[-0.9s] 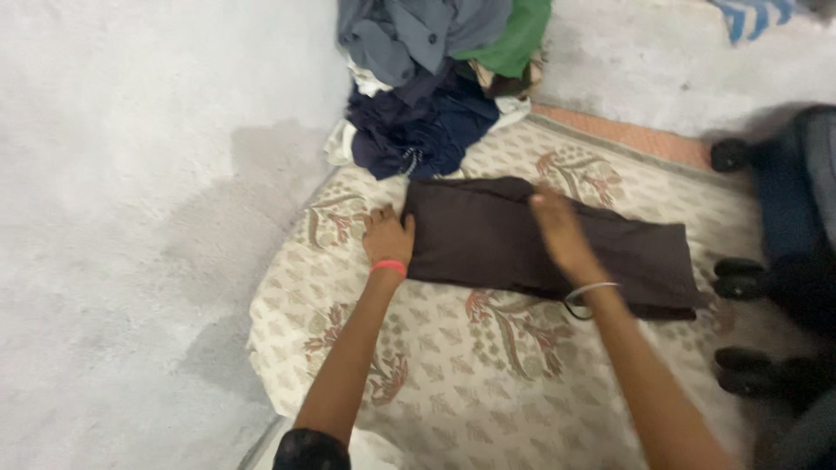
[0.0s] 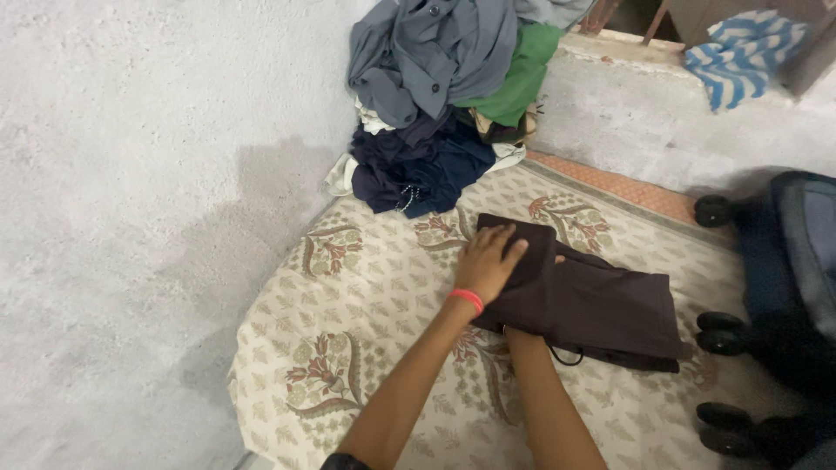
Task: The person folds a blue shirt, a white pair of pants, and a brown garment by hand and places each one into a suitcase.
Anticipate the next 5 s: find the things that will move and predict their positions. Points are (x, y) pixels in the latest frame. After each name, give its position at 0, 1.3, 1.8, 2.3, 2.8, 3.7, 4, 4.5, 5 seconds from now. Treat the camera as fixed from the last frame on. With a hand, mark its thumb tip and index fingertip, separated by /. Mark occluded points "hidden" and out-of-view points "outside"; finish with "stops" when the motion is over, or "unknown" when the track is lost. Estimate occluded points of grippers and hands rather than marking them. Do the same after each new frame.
dark brown garment: (570, 292) (570, 291) (535, 285) (548, 272) (565, 291) (566, 296) (573, 291) (580, 290) (784, 263)
left hand: (527, 245)/(512, 223) (504, 270)/(489, 257) (486, 243)/(481, 233) (585, 265)/(555, 248) (602, 323)/(589, 279) (555, 299)/(526, 269) (529, 278)/(543, 280) (522, 288)/(553, 283) (648, 239)/(687, 244)
right hand: (487, 274)/(503, 248) (523, 269)/(541, 249) (500, 254)/(504, 239) (604, 245)/(562, 242) (601, 292)/(605, 269) (598, 293)/(608, 268) (607, 293)/(617, 275) (624, 289)/(646, 280) outside

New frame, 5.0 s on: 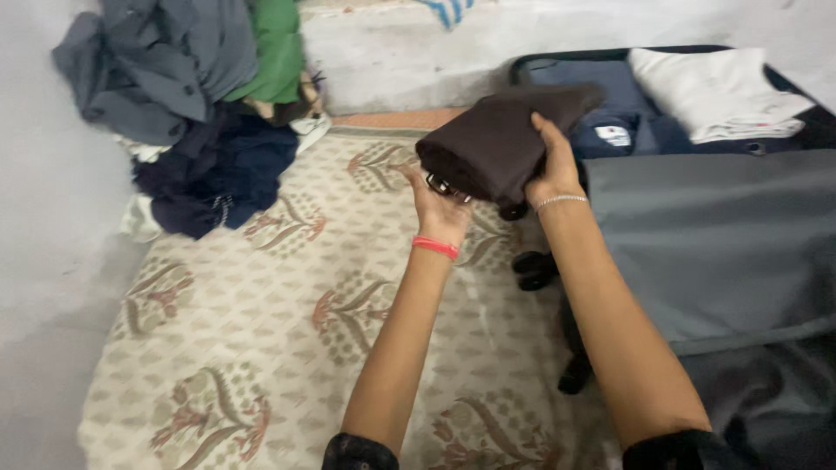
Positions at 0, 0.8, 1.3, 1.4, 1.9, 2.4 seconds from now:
dark brown garment: (503, 141) (669, 71) (599, 92) (600, 91) (601, 86) (592, 81)
left hand: (417, 163)/(453, 155) (597, 63)/(588, 65) (544, 95)/(531, 97) (541, 96)/(527, 97) (551, 93)/(534, 89) (526, 93)/(522, 83)
right hand: (535, 116)/(522, 113) (726, 46)/(712, 46) (630, 92)/(628, 96) (630, 91)/(627, 92) (618, 95)/(626, 88) (613, 89)/(622, 78)

